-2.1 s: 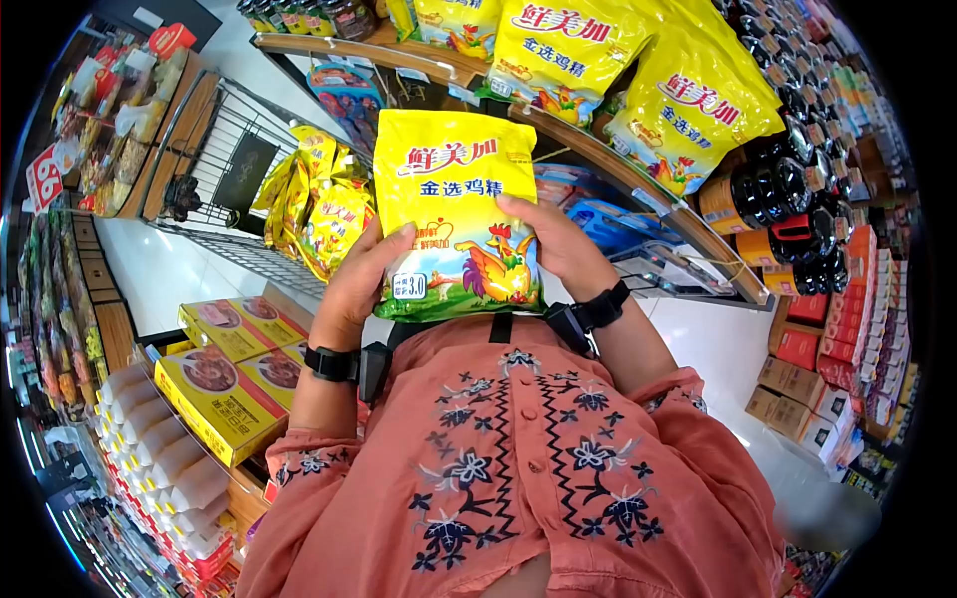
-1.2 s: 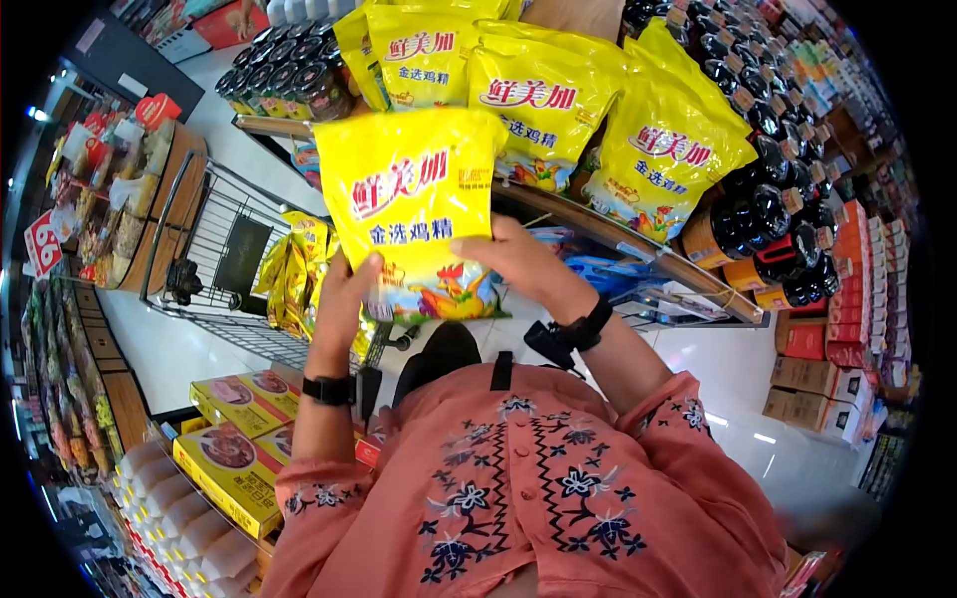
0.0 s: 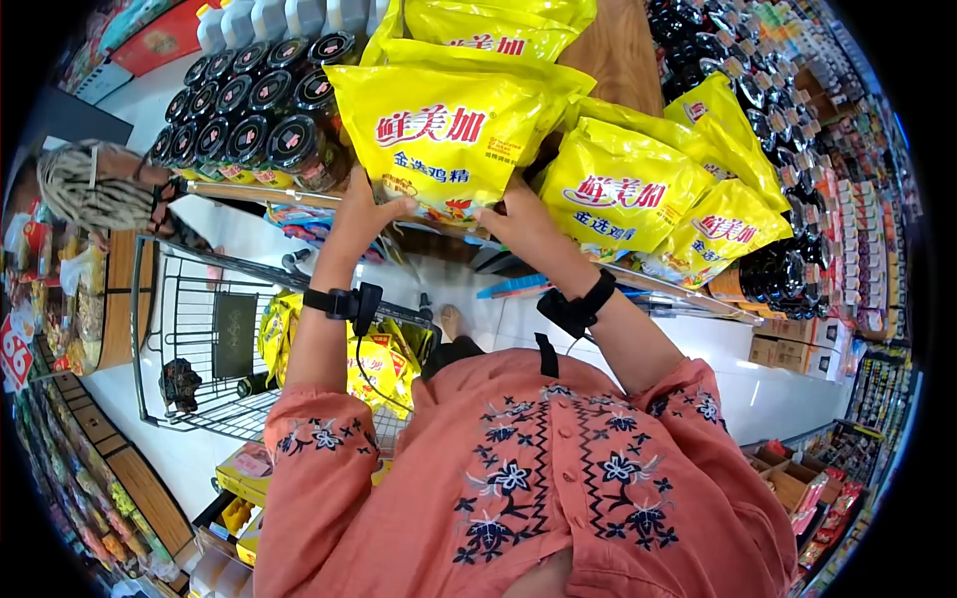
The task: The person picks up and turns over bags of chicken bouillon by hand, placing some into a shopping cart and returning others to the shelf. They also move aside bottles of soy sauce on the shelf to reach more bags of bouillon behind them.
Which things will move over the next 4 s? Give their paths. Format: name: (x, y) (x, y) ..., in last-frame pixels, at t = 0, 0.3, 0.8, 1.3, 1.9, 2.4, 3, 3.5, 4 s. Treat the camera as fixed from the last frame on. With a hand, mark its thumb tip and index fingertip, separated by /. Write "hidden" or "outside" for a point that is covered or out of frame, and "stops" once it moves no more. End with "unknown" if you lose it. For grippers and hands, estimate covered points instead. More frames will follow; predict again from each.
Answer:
yellow chicken bouillon bag: (274, 332) (274, 332) (274, 332) (274, 332) (274, 332) (274, 332) (270, 338) (214, 372) (369, 403)
left hand: (413, 202)/(381, 169) (404, 197)/(355, 156) (462, 175)/(373, 125) (468, 186)/(411, 145) (440, 362)/(421, 361) (272, 371)/(291, 373) (258, 352)/(267, 346) (187, 392)/(200, 380) (335, 509)/(362, 488)
right hand: (479, 211)/(482, 168) (483, 209)/(488, 173) (506, 200)/(507, 159) (554, 302)/(530, 274) (538, 336)/(521, 336) (446, 326)/(441, 325) (414, 328)/(418, 328) (387, 348)/(385, 326) (475, 435)/(453, 360)

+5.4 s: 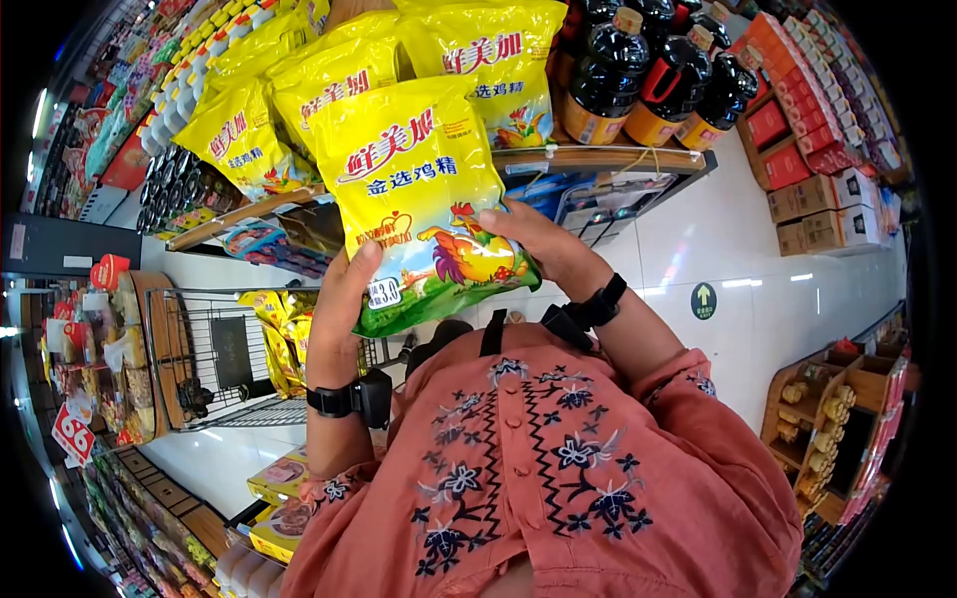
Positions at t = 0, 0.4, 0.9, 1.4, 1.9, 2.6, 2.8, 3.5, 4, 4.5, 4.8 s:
yellow chicken bouillon bag: (423, 202) (441, 258) (419, 225) (451, 132) (480, 91) (469, 85) (462, 98) (469, 110) (467, 110) (471, 117) (472, 120)
left hand: (369, 240)/(392, 230) (371, 264)/(407, 262) (360, 267)/(384, 245) (418, 160)/(421, 140) (449, 104)/(451, 97) (395, 65)/(399, 65) outside outside outside outside outside
right hand: (479, 214)/(452, 209) (479, 234)/(452, 246) (490, 294)/(464, 260) (500, 187)/(493, 172) (511, 131)/(516, 117) (506, 122)/(508, 111) (513, 120)/(514, 107) (521, 129)/(524, 111) (520, 125)/(524, 109) (520, 126)/(526, 109) (521, 135)/(527, 111)

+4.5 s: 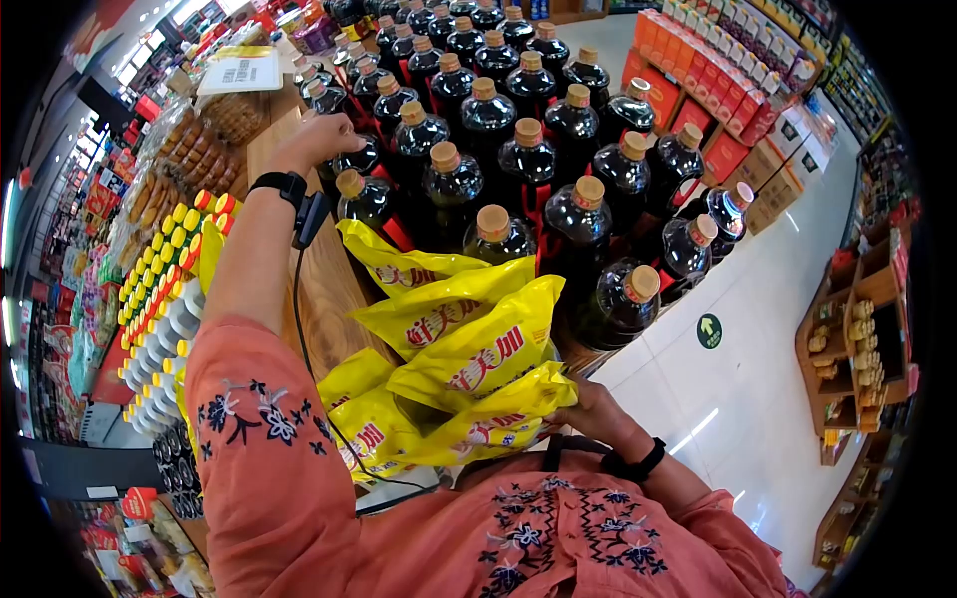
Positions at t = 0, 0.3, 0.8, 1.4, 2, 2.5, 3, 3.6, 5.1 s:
left hand: (362, 146)/(346, 140) (357, 142)/(337, 137) (362, 140)/(342, 137) (363, 133)/(341, 133) (352, 160)/(339, 163) (380, 186)/(350, 187) (377, 180)/(346, 178) (444, 203)/(428, 185) (398, 242)/(392, 230)

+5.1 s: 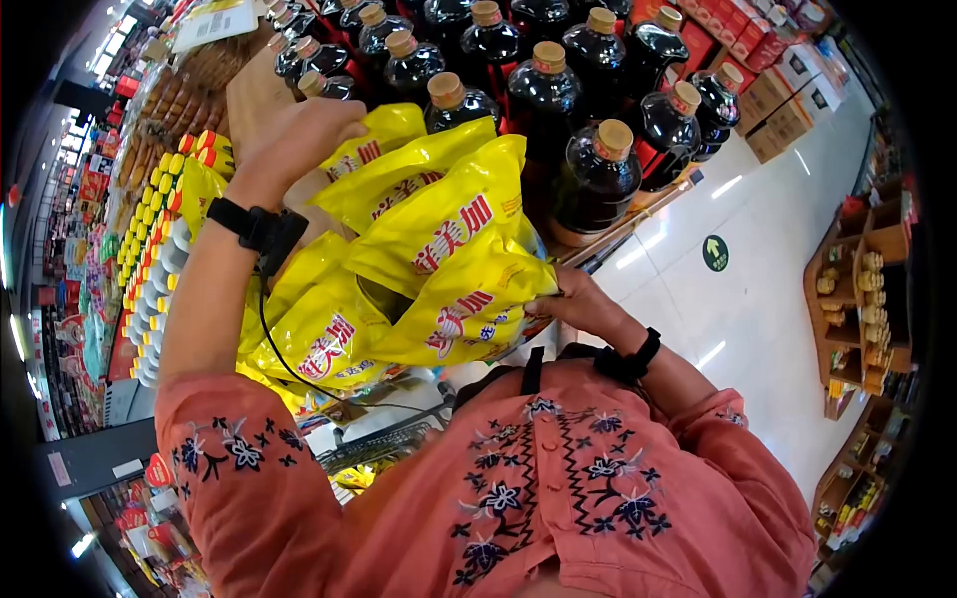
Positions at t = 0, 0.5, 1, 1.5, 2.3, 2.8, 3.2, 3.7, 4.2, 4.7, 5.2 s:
yellow chicken bouillon bag: (467, 309) (466, 312) (466, 309) (463, 312) (450, 277) (447, 288) (466, 401) (436, 325) (442, 277) (466, 240) (481, 216)
yellow chicken bouillon bag: (449, 224) (449, 224) (449, 224) (455, 210) (432, 268) stops
left hand: (356, 126)/(351, 117) (347, 200)/(342, 178) (331, 182)/(331, 171) (392, 238)/(379, 215) (350, 229)/(340, 221) (318, 308)/(318, 281) (359, 491)/(316, 440) (500, 402)/(459, 359) (511, 335)/(481, 314) (525, 307)/(499, 290) (538, 282)/(507, 267)
right hand: (528, 309)/(520, 283) (528, 309)/(520, 286) (528, 309)/(522, 289) (526, 313)/(516, 293) (524, 278)/(511, 257) (523, 290)/(511, 274) (530, 364)/(517, 338) (545, 303)/(519, 281) (615, 246)/(615, 215) (610, 164)/(621, 127) (610, 155)/(623, 133)

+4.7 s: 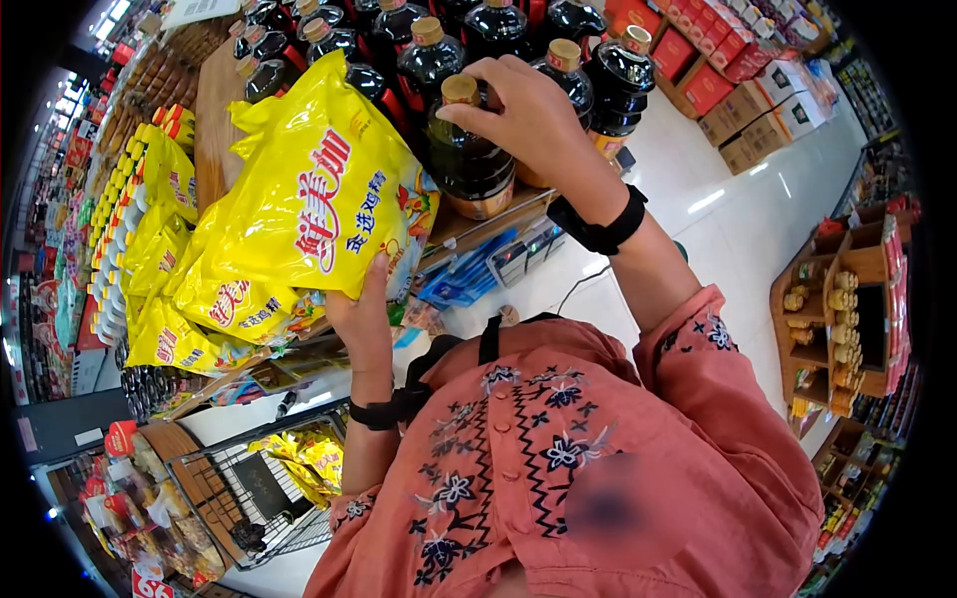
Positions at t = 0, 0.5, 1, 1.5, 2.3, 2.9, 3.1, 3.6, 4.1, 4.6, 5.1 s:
yellow chicken bouillon bag: (332, 194) (353, 175) (383, 156) (387, 167) (382, 157) (397, 187) (388, 183) (393, 171) (388, 184) stops
left hand: (381, 259)/(363, 244) (400, 237)/(376, 224) (428, 213)/(393, 204) (419, 226)/(369, 202) (407, 222)/(404, 213) (325, 362)/(312, 342) (331, 401)/(322, 379) (367, 407)/(358, 378) (413, 390)/(406, 373) (485, 353)/(468, 340) (450, 290)/(414, 273)
right hand: (450, 115)/(473, 82) (451, 106)/(471, 86) (450, 110)/(478, 90) (497, 149)/(496, 129) (454, 259)/(441, 210) (435, 275)/(427, 218) (395, 287)/(383, 225) (417, 291)/(409, 229) (507, 315)/(502, 298) (577, 276)/(566, 266) (577, 271)/(567, 262)

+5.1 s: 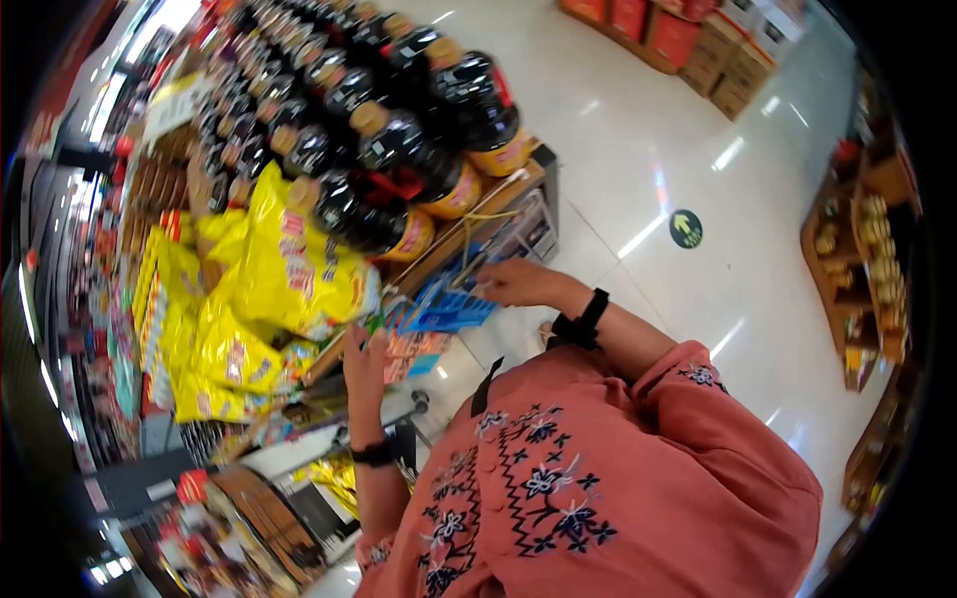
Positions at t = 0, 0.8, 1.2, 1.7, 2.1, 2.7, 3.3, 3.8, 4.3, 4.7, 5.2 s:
yellow chicken bouillon bag: (304, 266) (306, 251) (285, 271) (296, 263) (300, 256) (322, 260) stops
left hand: (378, 334)/(358, 323) (364, 304)/(339, 304) (260, 305)/(264, 296) (246, 300)/(260, 287) (300, 289)/(299, 279) (325, 357)/(320, 347) (376, 454)/(383, 450) (361, 474)/(366, 471) (366, 511)/(378, 511) (370, 491)/(378, 487) (386, 487)/(387, 485)
right hand: (483, 297)/(480, 287) (427, 316)/(425, 304) (362, 323)/(345, 309) (363, 324)/(336, 306) (371, 326)/(342, 307) (371, 327)/(345, 302) (376, 388)/(371, 379) (342, 417)/(342, 409) (336, 454)/(337, 446) (336, 453)/(339, 444) (337, 443)/(343, 434)

